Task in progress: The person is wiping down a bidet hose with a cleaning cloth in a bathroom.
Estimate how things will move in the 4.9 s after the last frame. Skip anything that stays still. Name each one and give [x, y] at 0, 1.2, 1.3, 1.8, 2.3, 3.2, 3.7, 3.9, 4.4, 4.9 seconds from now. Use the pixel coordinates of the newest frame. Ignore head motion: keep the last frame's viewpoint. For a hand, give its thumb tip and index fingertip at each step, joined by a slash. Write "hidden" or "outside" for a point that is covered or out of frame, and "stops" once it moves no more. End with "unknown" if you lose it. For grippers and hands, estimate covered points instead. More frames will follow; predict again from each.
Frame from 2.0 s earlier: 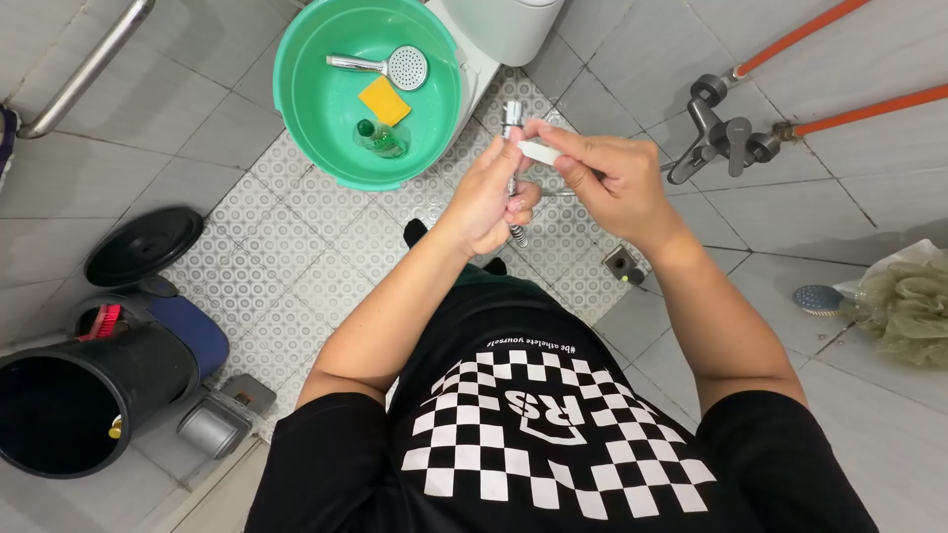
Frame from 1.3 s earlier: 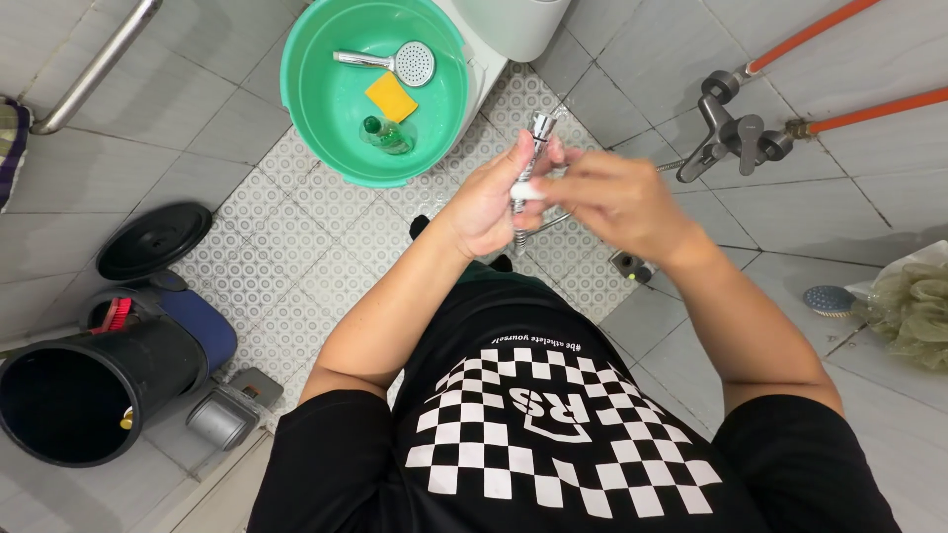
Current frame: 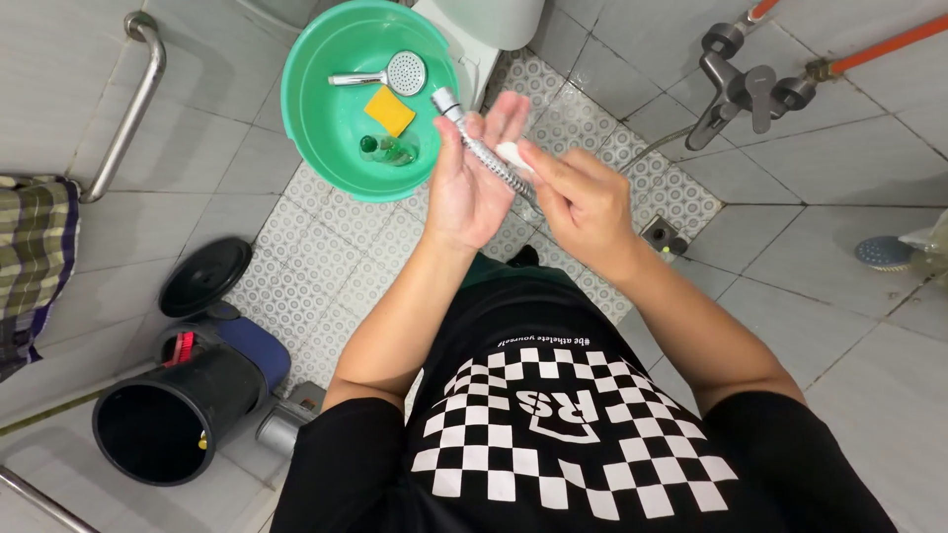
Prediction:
flexible metal shower hose: [493, 163] [486, 176] [478, 176] [479, 185] [460, 165] [497, 183] [512, 194] [507, 188] [517, 185] [517, 184]
small white cleaning brush: [512, 155] [519, 193] [503, 191] [504, 190] [481, 175] [506, 195] [520, 162] [504, 216] [510, 204] [517, 224]
left hand: [435, 120]/[475, 139] [417, 108]/[453, 129] [408, 109]/[442, 132] [404, 116]/[447, 130] [410, 119]/[458, 164] [493, 152]/[508, 173] [493, 149]/[513, 177] [481, 133]/[521, 151] [495, 126]/[517, 159] [493, 122]/[513, 151]
right hand: [538, 176]/[525, 145] [538, 197]/[522, 178] [523, 202]/[503, 179] [521, 205]/[503, 173] [503, 191]/[488, 159] [527, 194]/[510, 188] [526, 175]/[527, 175] [527, 205]/[523, 209] [534, 199]/[525, 190] [529, 230]/[534, 226]

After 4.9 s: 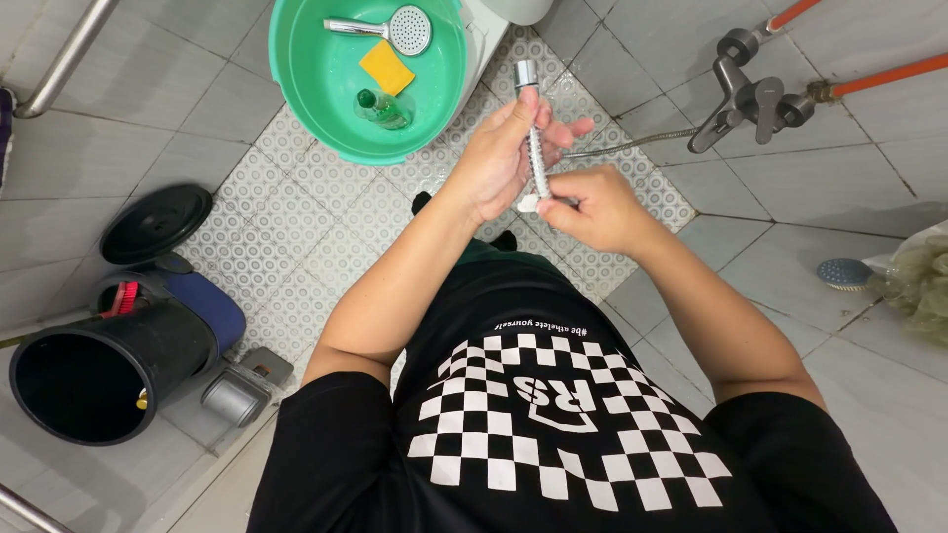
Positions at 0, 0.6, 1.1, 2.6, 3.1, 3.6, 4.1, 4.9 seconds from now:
flexible metal shower hose: [538, 160] [539, 152] [554, 154] [571, 165] [555, 152] [558, 170] [556, 155] [587, 152]
small white cleaning brush: [530, 203] [534, 188] [546, 179] [587, 130] [539, 192] [565, 139] [527, 211] [661, 81]
left hand: [523, 87]/[539, 123] [524, 114]/[546, 136] [545, 121]/[563, 145] [551, 172]/[576, 158] [536, 171]/[569, 148] [542, 174]/[569, 157] [533, 149]/[575, 144] [547, 215]/[573, 196]
right hand: [542, 210]/[547, 206] [542, 192]/[557, 199] [558, 172]/[553, 175] [598, 145]/[594, 111] [556, 203]/[545, 185] [581, 147]/[579, 120] [545, 213]/[529, 200] [628, 91]/[616, 76]

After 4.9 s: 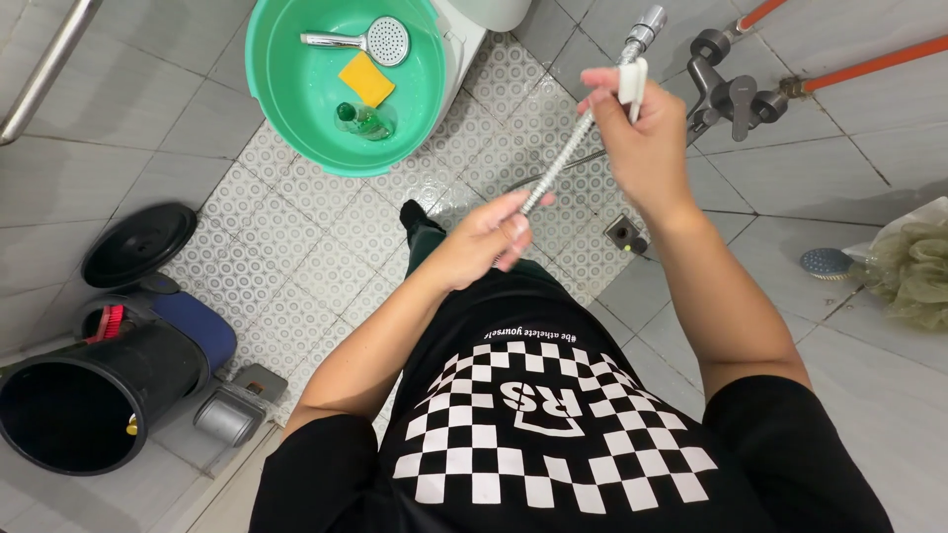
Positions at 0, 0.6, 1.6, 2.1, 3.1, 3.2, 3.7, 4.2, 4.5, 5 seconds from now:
flexible metal shower hose: [563, 155] [546, 152] [530, 176] [556, 149] [533, 158] [543, 162] [523, 192] [537, 177] [537, 159] [524, 185]
small white cleaning brush: [633, 84] [530, 181] [535, 151] [538, 178] [534, 185] [527, 198] [527, 174] [563, 152] [520, 192] [542, 156]
left hand: [526, 219]/[552, 200] [514, 203]/[538, 171] [513, 208]/[534, 174] [522, 209]/[537, 172] [523, 210]/[544, 188] [520, 214]/[538, 206] [522, 201]/[540, 170] [521, 214]/[542, 193] [509, 200]/[527, 175] [504, 201]/[525, 179]
right hand: [601, 95]/[588, 80] [552, 181]/[544, 143] [553, 159]/[547, 119] [535, 194]/[524, 161] [554, 192]/[544, 151] [543, 213]/[526, 178] [544, 178]/[537, 146] [573, 142]/[554, 122] [543, 189]/[533, 169] [548, 166]/[543, 138]

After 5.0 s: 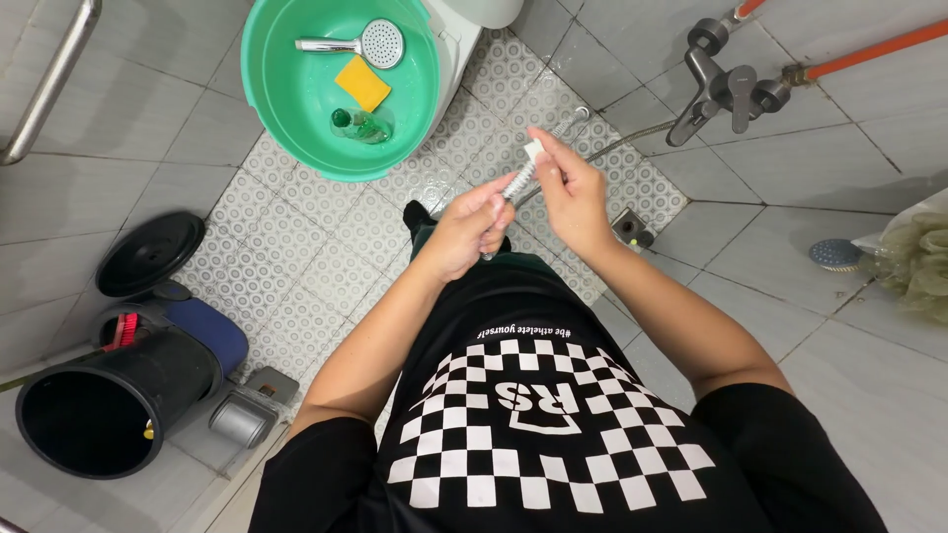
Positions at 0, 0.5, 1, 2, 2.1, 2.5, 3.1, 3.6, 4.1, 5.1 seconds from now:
flexible metal shower hose: [518, 181] [518, 193] [521, 180] [517, 190] [535, 175] [521, 195] [536, 188] [539, 186] [525, 200] [543, 181]
small white cleaning brush: [535, 151] [528, 168] [550, 142] [532, 157] [503, 200] [533, 170] [552, 151] [555, 137] [538, 188] [517, 210]
left hand: [499, 198]/[520, 175] [518, 208]/[534, 179] [509, 207]/[524, 168] [498, 203]/[524, 175] [500, 201]/[526, 176] [505, 208]/[527, 180] [526, 217]/[531, 170] [515, 206]/[540, 180] [515, 210]/[534, 179] [512, 220]/[532, 181]
right hand: [541, 161]/[535, 133] [518, 180]/[507, 173] [540, 148]/[528, 125] [546, 160]/[543, 130] [519, 205]/[510, 182] [535, 196]/[526, 169] [556, 145]/[538, 132] [563, 146]/[552, 125] [549, 192]/[544, 163] [532, 214]/[525, 196]

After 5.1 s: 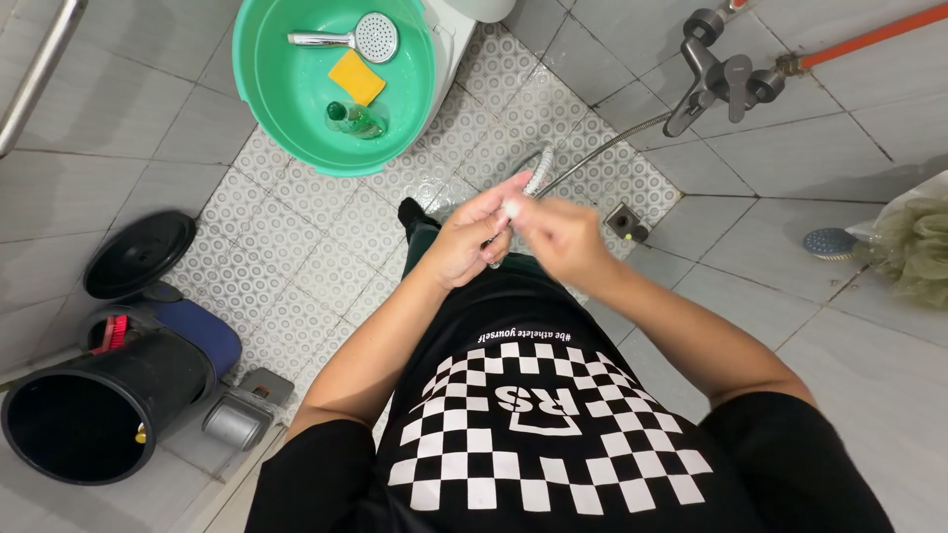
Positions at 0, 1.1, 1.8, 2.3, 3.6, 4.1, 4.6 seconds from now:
flexible metal shower hose: [536, 178] [524, 184] [519, 202] [532, 176] [541, 162] [530, 185] [522, 190]
small white cleaning brush: [511, 207] [545, 156] [530, 176] [504, 228] [526, 185] [540, 147] [532, 174]
left hand: [506, 217]/[525, 178] [515, 211]/[532, 170] [505, 202]/[527, 181] [506, 169]/[548, 162] [517, 204]/[540, 174] [511, 207]/[534, 179] [525, 204]/[537, 175]
right hand: [526, 212]/[519, 193] [557, 149]/[540, 136] [540, 182]/[529, 163] [519, 224]/[507, 210] [532, 190]/[525, 171] [543, 176]/[530, 162] [535, 173]/[511, 169]

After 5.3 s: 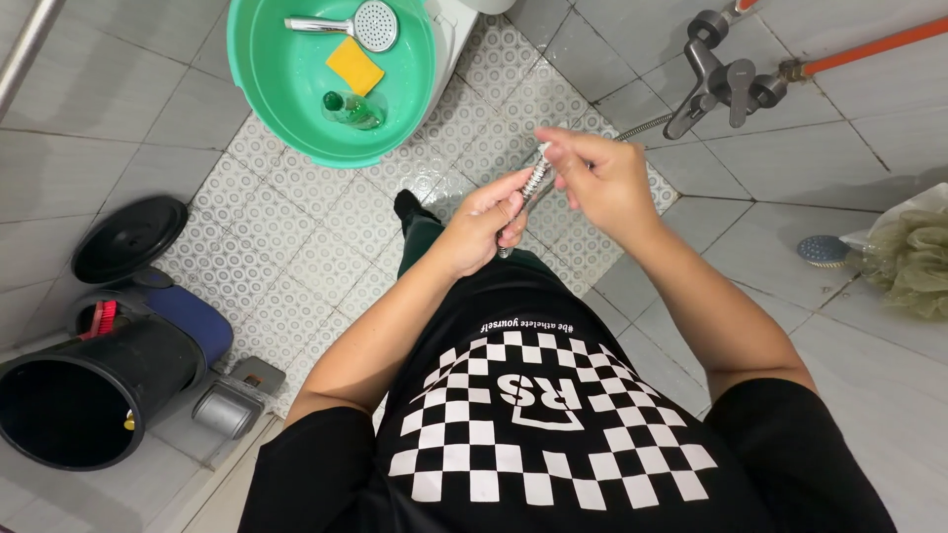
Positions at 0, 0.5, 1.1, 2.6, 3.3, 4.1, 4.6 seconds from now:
flexible metal shower hose: [535, 178] [540, 151] [514, 205] [535, 168] [517, 192] [527, 188] [518, 197]
small white cleaning brush: [545, 148] [523, 180] [524, 185] [520, 194] [532, 148] [539, 164] [532, 159]
left hand: [517, 198]/[537, 173] [517, 187]/[536, 176] [485, 158]/[546, 162] [514, 195]/[542, 171] [504, 176]/[538, 165] [519, 188]/[536, 156] [503, 183]/[532, 167]
right hand: [554, 176]/[535, 169] [532, 186]/[517, 151] [535, 195]/[523, 169] [536, 195]/[528, 174] [538, 175]/[523, 153] [545, 161]/[525, 158] [533, 168]/[526, 146]

